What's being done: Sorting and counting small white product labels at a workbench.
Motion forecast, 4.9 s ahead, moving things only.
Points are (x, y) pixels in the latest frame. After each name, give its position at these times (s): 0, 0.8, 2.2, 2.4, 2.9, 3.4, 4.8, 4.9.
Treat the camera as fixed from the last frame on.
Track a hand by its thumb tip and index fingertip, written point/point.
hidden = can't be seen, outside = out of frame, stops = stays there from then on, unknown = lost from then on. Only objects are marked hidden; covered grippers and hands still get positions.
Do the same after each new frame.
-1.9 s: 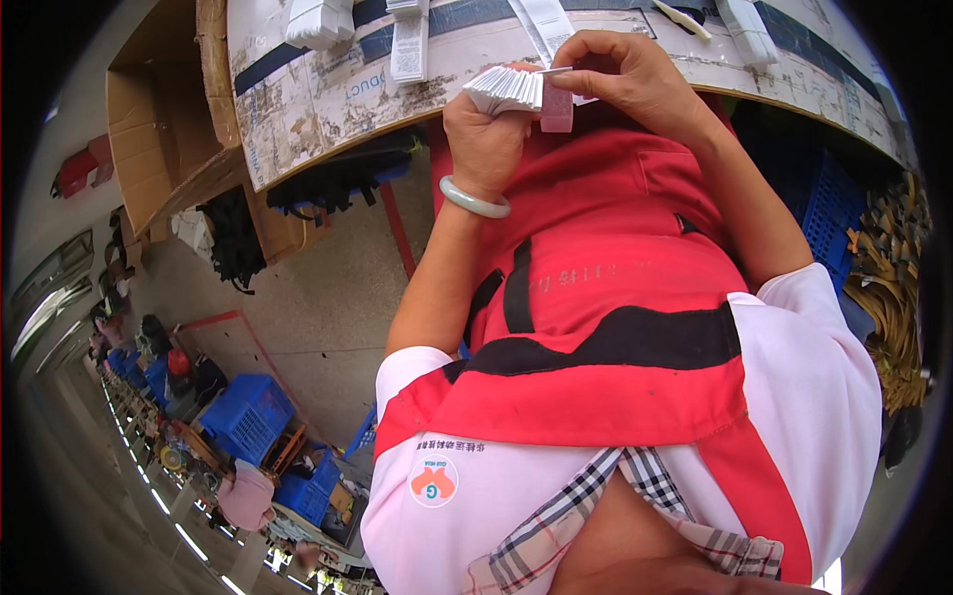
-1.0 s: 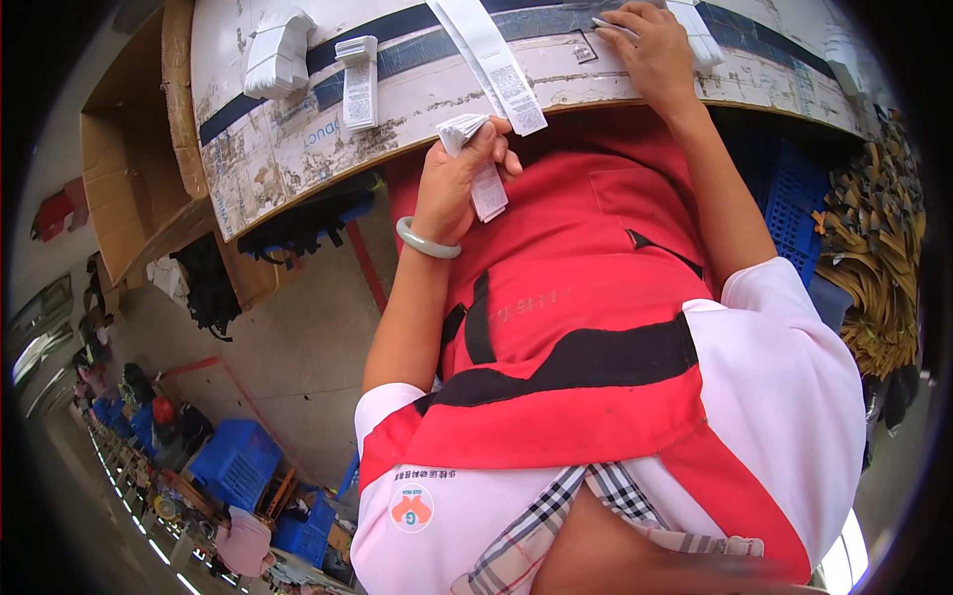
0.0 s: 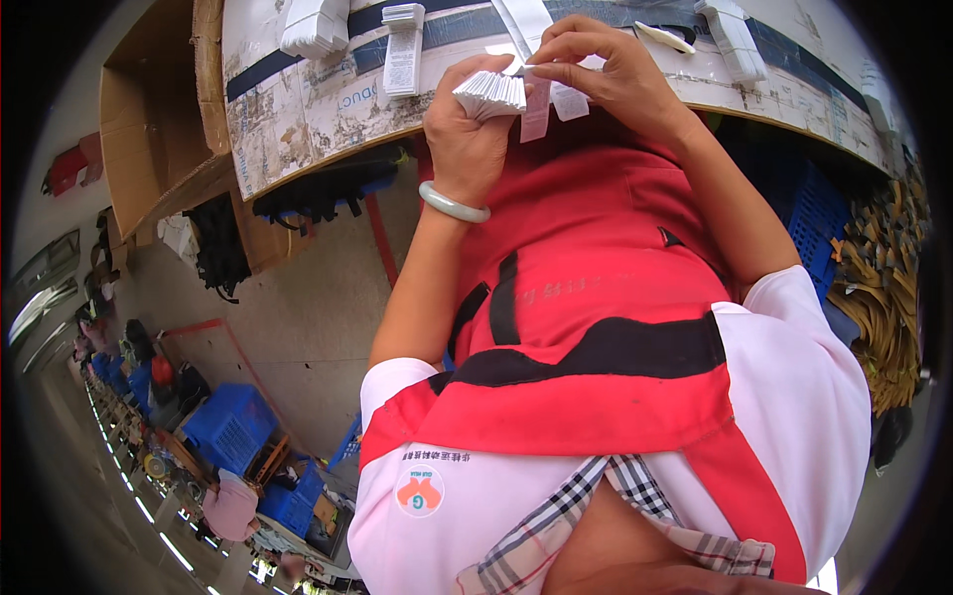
bundle of folded white labels: (491, 95) (496, 103) (482, 88) (494, 92) (487, 97) (490, 105) (494, 110) (494, 115)
white printed label strip: hidden hidden hidden (557, 69) (537, 105) (538, 115) (547, 134) (555, 169)
left hand: (512, 84)/(507, 63) (522, 104)/(525, 88) (514, 83)/(513, 72) (525, 91)/(525, 79) (513, 102)/(517, 78) (515, 104)/(519, 85) (527, 114)/(531, 107) (517, 99)/(538, 106)
right hand: (547, 66)/(539, 56) (551, 91)/(552, 88) (548, 45)/(551, 38) (546, 46)/(549, 38) (548, 83)/(542, 74) (550, 91)/(544, 89) (546, 110)/(547, 110) (564, 137)/(563, 139)

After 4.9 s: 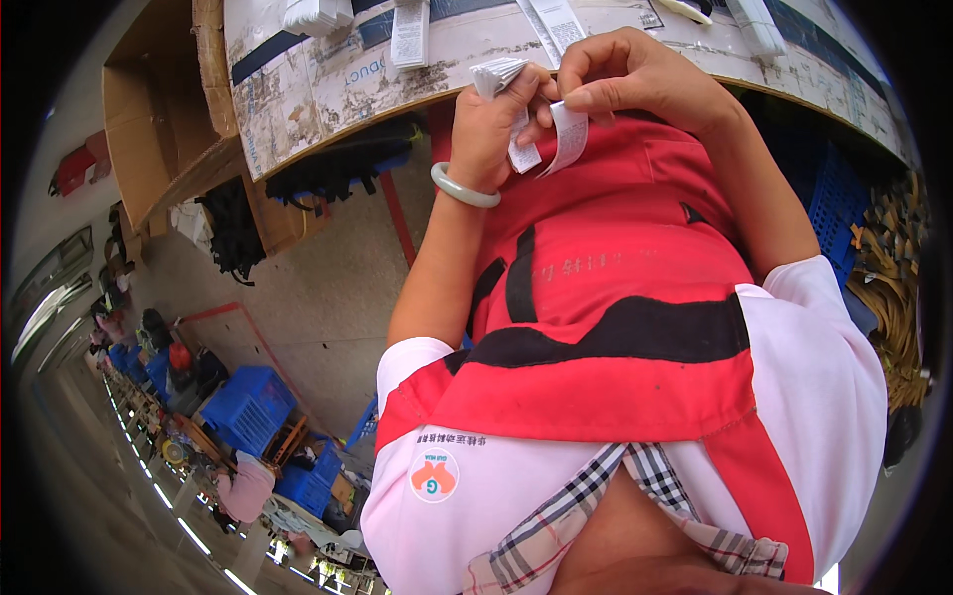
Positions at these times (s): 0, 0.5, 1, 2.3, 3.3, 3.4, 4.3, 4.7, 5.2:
bundle of folded white labels: (502, 86) (522, 111) (524, 116) (527, 123) (536, 139) (536, 139) (526, 122) (542, 129) (494, 69)
white printed label strip: (567, 138) (540, 140) hidden hidden hidden hidden hidden hidden hidden
left hand: (525, 69)/(547, 76) (555, 95)/(557, 90) (555, 97)/(558, 98) (560, 110)/(555, 108) (491, 86)/(556, 117) (490, 85)/(556, 116) (555, 124)/(558, 128) (582, 137)/(584, 148) (528, 70)/(535, 65)
right hand: (575, 105)/(574, 108) (549, 76)/(548, 72) (551, 82)/(546, 78) (553, 91)/(551, 83) (551, 106)/(554, 98) (553, 103)/(554, 95) (549, 142)/(525, 89) (562, 115)/(565, 116) (669, 5)/outside

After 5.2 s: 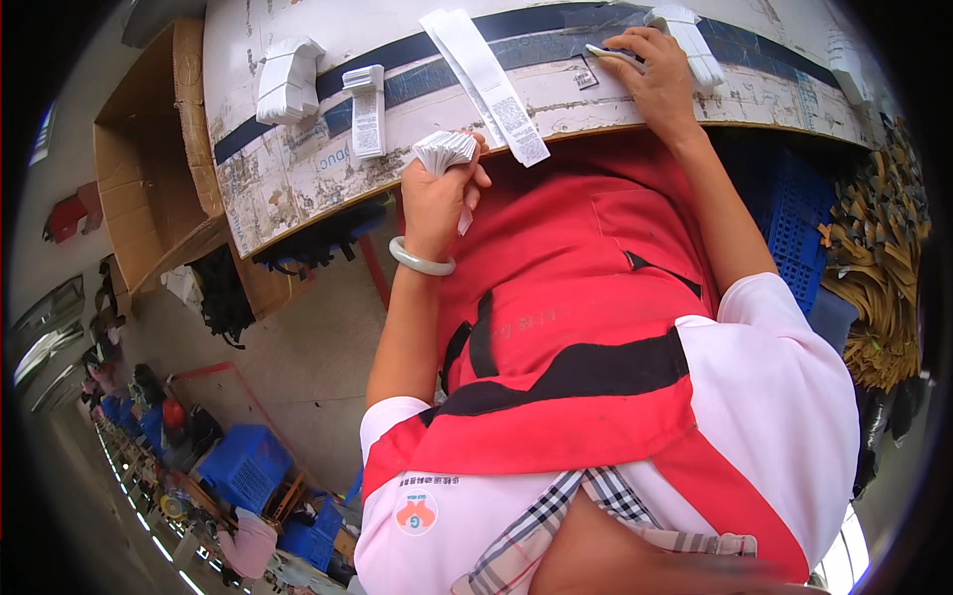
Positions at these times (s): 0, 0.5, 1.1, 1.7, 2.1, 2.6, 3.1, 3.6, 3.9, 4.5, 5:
bundle of folded white labels: (445, 152) (464, 84) (455, 130) (456, 149) (465, 154) (479, 168) (464, 149) (460, 156) (460, 160) (470, 155) (457, 152)
white printed label strip: hidden hidden (523, 123) (499, 149) (510, 183) hidden hidden hidden hidden hidden hidden
white printed label strip: hidden hidden hidden hidden hidden hidden (497, 161) (503, 154) (519, 211) hidden hidden
white printed label strip: hidden hidden hidden hidden hidden hidden hidden hidden hidden (525, 122) (499, 149)
left hand: (475, 149)/(482, 143) (474, 95)/(470, 79) (471, 135)/(479, 114) (483, 160)/(486, 135) (493, 157)/(497, 151) (502, 154)/(515, 155) (485, 157)/(484, 131) (483, 161)/(484, 137) (490, 149)/(503, 152) (497, 151)/(501, 149) (473, 161)/(481, 136)
right hand: (606, 57)/(608, 39) (507, 102)/(494, 80) (523, 101)/(514, 89) (515, 136)/(512, 126) (513, 151)/(515, 151) (525, 93)/(511, 77) (512, 129)/(507, 118) (512, 139)/(511, 133) (514, 163)/(513, 164) (510, 92)/(515, 86) (511, 128)/(507, 119)

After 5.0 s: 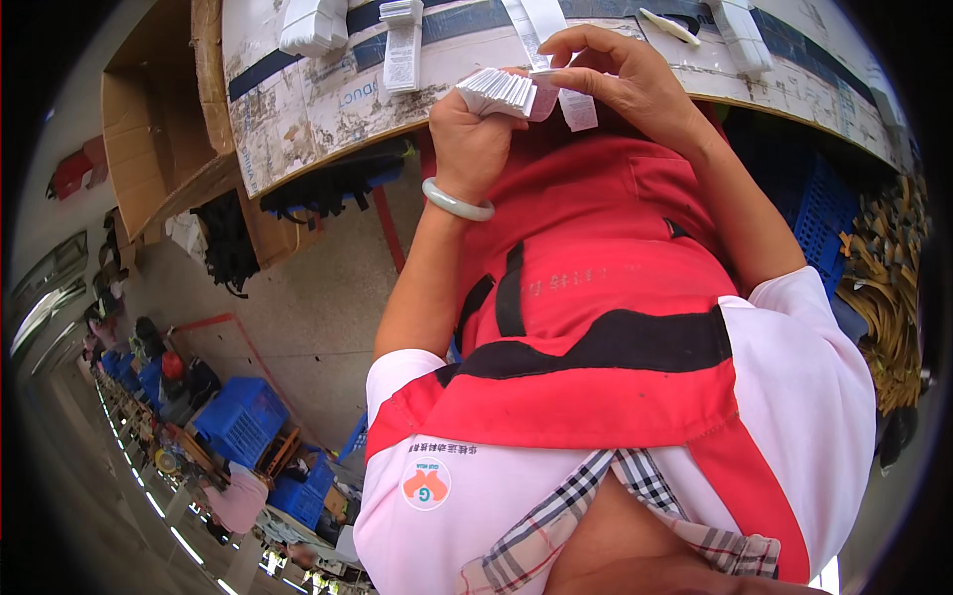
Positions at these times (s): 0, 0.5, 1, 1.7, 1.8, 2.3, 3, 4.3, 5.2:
white printed label strip: (543, 95) (547, 98) (569, 163) hidden hidden hidden hidden hidden hidden
white printed label strip: hidden hidden hidden (570, 82) (566, 93) (556, 105) (550, 119) hidden hidden
white printed label strip: hidden hidden hidden hidden hidden hidden hidden (541, 101) (565, 140)
left hand: (514, 105)/(525, 80) (513, 113)/(528, 86) (532, 100)/(541, 108) (537, 100)/(535, 90) (534, 90)/(523, 68) (516, 104)/(526, 79) (525, 103)/(536, 86) (520, 100)/(526, 74) (535, 95)/(543, 102)
right hand: (560, 75)/(555, 66) (554, 88)/(555, 85) (563, 118)/(559, 118) (570, 45)/(575, 40) (569, 53)/(572, 47) (561, 82)/(557, 77) (558, 83)/(553, 82) (562, 74)/(557, 59) (570, 117)/(568, 120)

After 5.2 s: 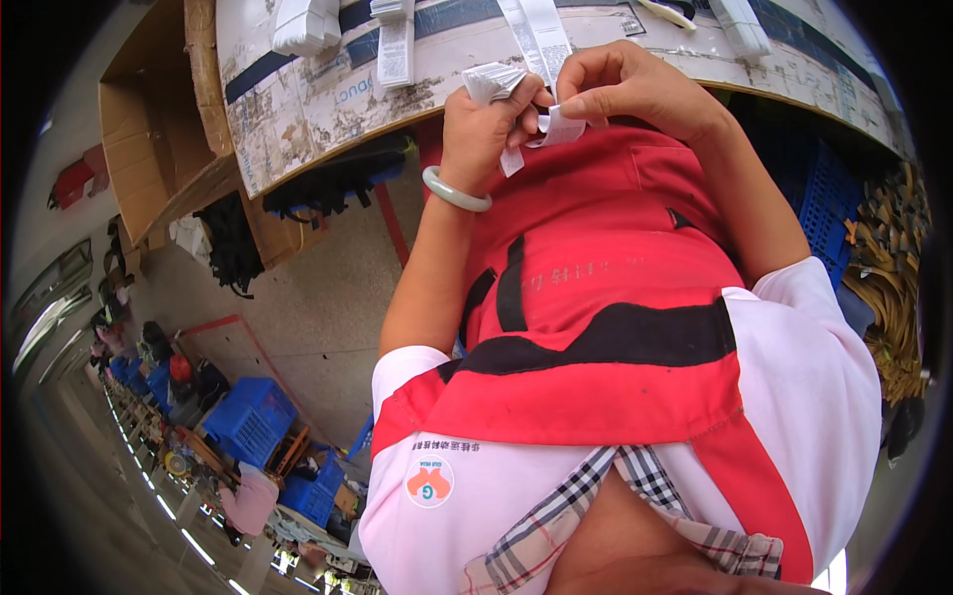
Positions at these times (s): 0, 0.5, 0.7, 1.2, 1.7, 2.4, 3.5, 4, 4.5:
bundle of folded white labels: (493, 86) (516, 109) (499, 92) (489, 80) (495, 86) (509, 103) (502, 72) (505, 74) (497, 82)
white printed label strip: hidden hidden (558, 66) (537, 89) (545, 91) hidden hidden hidden hidden
white printed label strip: hidden hidden hidden hidden hidden hidden (560, 60) (558, 83) (552, 73)
left hand: (531, 84)/(539, 91) (529, 81)/(549, 74) (532, 88)/(537, 77) (518, 85)/(523, 68) (525, 88)/(528, 76) (537, 82)/(551, 83) (521, 82)/(526, 57) (519, 66)/(530, 35) (516, 87)/(531, 66)
right hand: (567, 104)/(566, 107) (559, 29)/(566, 25) (558, 29)/(565, 24) (555, 63)/(545, 51) (553, 74)/(553, 76) (561, 26)/(565, 18) (553, 22)/(562, 15) (558, 36)/(563, 31) (561, 71)/(550, 62)

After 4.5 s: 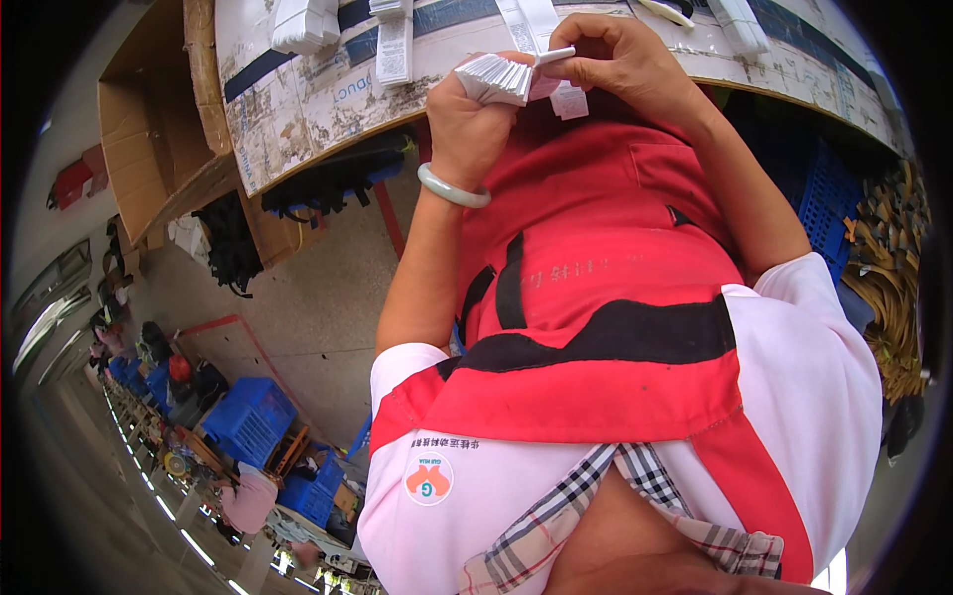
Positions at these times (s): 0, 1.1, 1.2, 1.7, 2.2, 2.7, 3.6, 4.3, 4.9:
bundle of folded white labels: (494, 80) (489, 88) (491, 90) (520, 125) (503, 117) (499, 101) (487, 90) (507, 109) (522, 148)
white printed label strip: (548, 71) (540, 92) (542, 99) (534, 134) hidden hidden hidden hidden hidden
left hand: (513, 85)/(527, 65) (523, 84)/(523, 70) (525, 86)/(525, 71) (496, 74)/(548, 91) (524, 97)/(540, 98) (532, 91)/(543, 95) (515, 99)/(520, 75) (531, 95)/(542, 88) (540, 167)/(548, 158)
right hand: (557, 69)/(547, 60) (552, 74)/(544, 65) (553, 76)/(545, 70) (536, 99)/(536, 101) (661, 9)/outside (560, 29)/(552, 13) (549, 75)/(543, 66) (540, 52)/(531, 43) (452, 98)/(441, 91)

